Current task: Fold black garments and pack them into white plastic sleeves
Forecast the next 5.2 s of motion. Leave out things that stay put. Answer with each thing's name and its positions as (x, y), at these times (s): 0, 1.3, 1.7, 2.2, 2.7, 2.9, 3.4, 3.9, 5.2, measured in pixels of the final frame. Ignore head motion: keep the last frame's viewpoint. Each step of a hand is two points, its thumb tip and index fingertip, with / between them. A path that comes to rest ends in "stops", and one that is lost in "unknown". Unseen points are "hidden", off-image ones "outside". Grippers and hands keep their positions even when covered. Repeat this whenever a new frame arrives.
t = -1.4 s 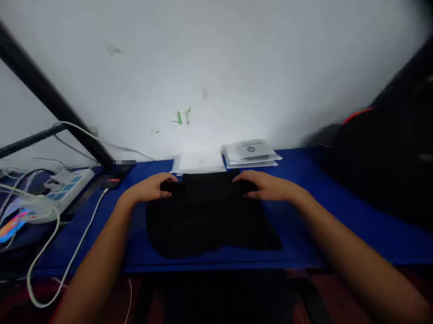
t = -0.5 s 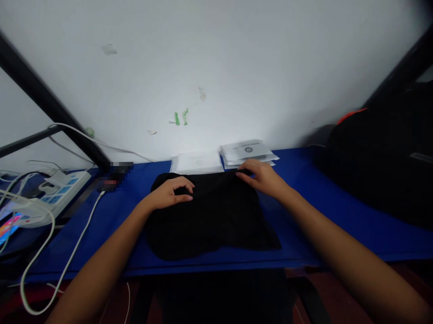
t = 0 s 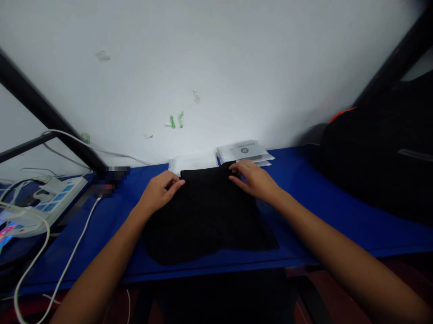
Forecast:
white plastic sleeve: (243, 150) (243, 150) (244, 152) (244, 152) (222, 162) (200, 188) (200, 186) (198, 190) (204, 185)
left hand: (184, 182)/(180, 184) (199, 217)/(200, 189) (201, 220)/(201, 192) (201, 220)/(200, 192) (202, 202)/(191, 167) (190, 192)/(196, 190) (186, 183)/(190, 179) (189, 186)/(191, 185) (182, 178)/(182, 179)
right hand: (232, 177)/(229, 170) (248, 175)/(242, 158) (253, 164)/(246, 155) (254, 162)/(249, 158) (234, 168)/(228, 165) (210, 200)/(202, 198) (221, 192)/(220, 191) (224, 196)/(217, 196) (240, 175)/(233, 177)

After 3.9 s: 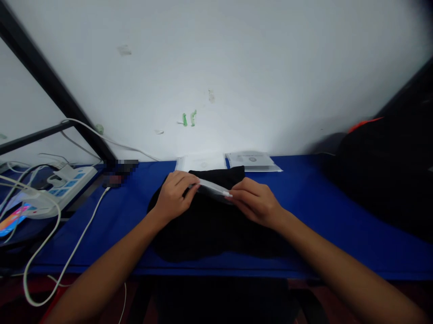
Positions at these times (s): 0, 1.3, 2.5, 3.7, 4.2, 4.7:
black garment: (211, 217) (211, 217) (211, 217) (210, 218) (209, 219) (225, 229)
left hand: (197, 185)/(200, 183) (192, 176)/(192, 177) (201, 187)/(200, 190) (214, 198)/(214, 199) (206, 192)/(208, 193) (191, 180)/(197, 178)
right hand: (233, 198)/(227, 198) (253, 178)/(245, 180) (230, 188)/(233, 184) (226, 195)/(222, 194) (226, 206)/(222, 200) (257, 211)/(245, 201)

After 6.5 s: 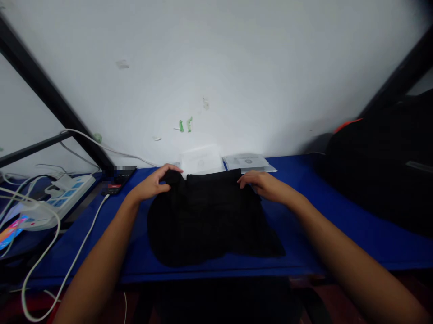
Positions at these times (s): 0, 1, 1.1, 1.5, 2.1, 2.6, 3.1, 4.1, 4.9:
left hand: (174, 184)/(181, 173) (195, 209)/(198, 194) (197, 206)/(198, 197) (190, 198)/(192, 194) (190, 181)/(188, 182) (190, 200)/(186, 199) (191, 218)/(188, 214) (192, 217)/(188, 213) (217, 243)/(212, 199)
right hand: (257, 186)/(241, 191) (238, 190)/(233, 190) (237, 188)/(233, 189) (237, 184)/(236, 185) (238, 180)/(237, 174) (231, 200)/(228, 194) (243, 224)/(243, 222) (236, 223)/(244, 221) (238, 226)/(237, 215)

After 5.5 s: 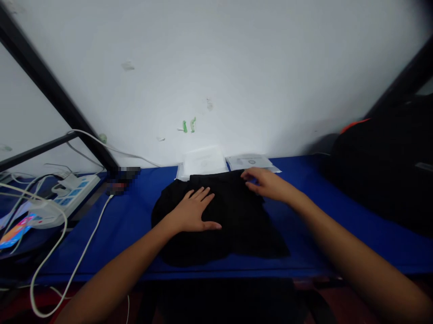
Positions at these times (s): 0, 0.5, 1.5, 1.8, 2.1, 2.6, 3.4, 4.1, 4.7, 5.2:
white plastic sleeve: (252, 162) (249, 163) (212, 181) (210, 186) (200, 186) (196, 189) (215, 179) (220, 181) (212, 185) (212, 187)
left hand: (222, 229)/(215, 194) (226, 229)/(218, 194) (195, 179)/(195, 179) (203, 188)/(208, 183) (207, 197)/(214, 195) (217, 204)/(220, 206) (191, 175)/(191, 174) (205, 191)/(205, 194) (212, 196)/(209, 199) (212, 204)/(219, 190)
right hand: (247, 185)/(241, 179) (256, 169)/(253, 164) (230, 186)/(230, 186) (227, 194)/(225, 194) (224, 199)/(220, 198) (226, 203)/(219, 206) (241, 176)/(240, 178) (244, 183)/(235, 178) (223, 198)/(221, 199) (226, 202)/(223, 200)

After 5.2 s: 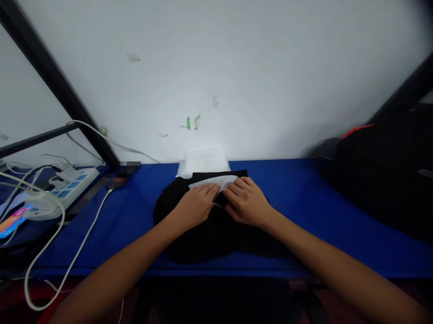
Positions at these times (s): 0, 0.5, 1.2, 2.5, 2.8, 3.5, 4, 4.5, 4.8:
black garment: (215, 221) (216, 220) (226, 218) (219, 217) stops
white plastic sleeve: (215, 184) (221, 180) (216, 164) (218, 167) stops
left hand: (214, 202)/(222, 188) (194, 193)/(207, 184) (197, 175)/(197, 169) (207, 215)/(209, 195) (196, 193)/(196, 194) (187, 209)/(191, 193) (180, 183)/(177, 182) (201, 203)/(200, 193) (197, 196)/(198, 190)
right hand: (228, 200)/(226, 198) (247, 204)/(237, 195) (237, 205)/(225, 199) (249, 185)/(237, 184) (255, 185)/(241, 186) (243, 208)/(236, 194) (251, 199)/(238, 194) (245, 185)/(241, 185) (244, 184)/(241, 183)

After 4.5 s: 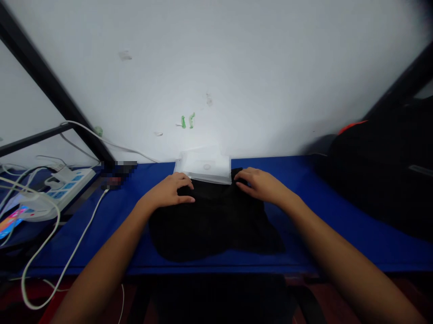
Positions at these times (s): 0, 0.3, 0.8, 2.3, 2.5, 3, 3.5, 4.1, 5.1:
left hand: (195, 202)/(195, 192) (191, 196)/(193, 190) (197, 185)/(190, 175) (191, 228)/(195, 220) (177, 219)/(198, 212) (210, 221)/(209, 188) unknown
right hand: (238, 184)/(235, 184) (237, 183)/(235, 182) (234, 179)/(234, 177) (235, 216)/(243, 215) (235, 221)/(250, 224) (218, 231)/(210, 192) (216, 230)/(210, 192) unknown

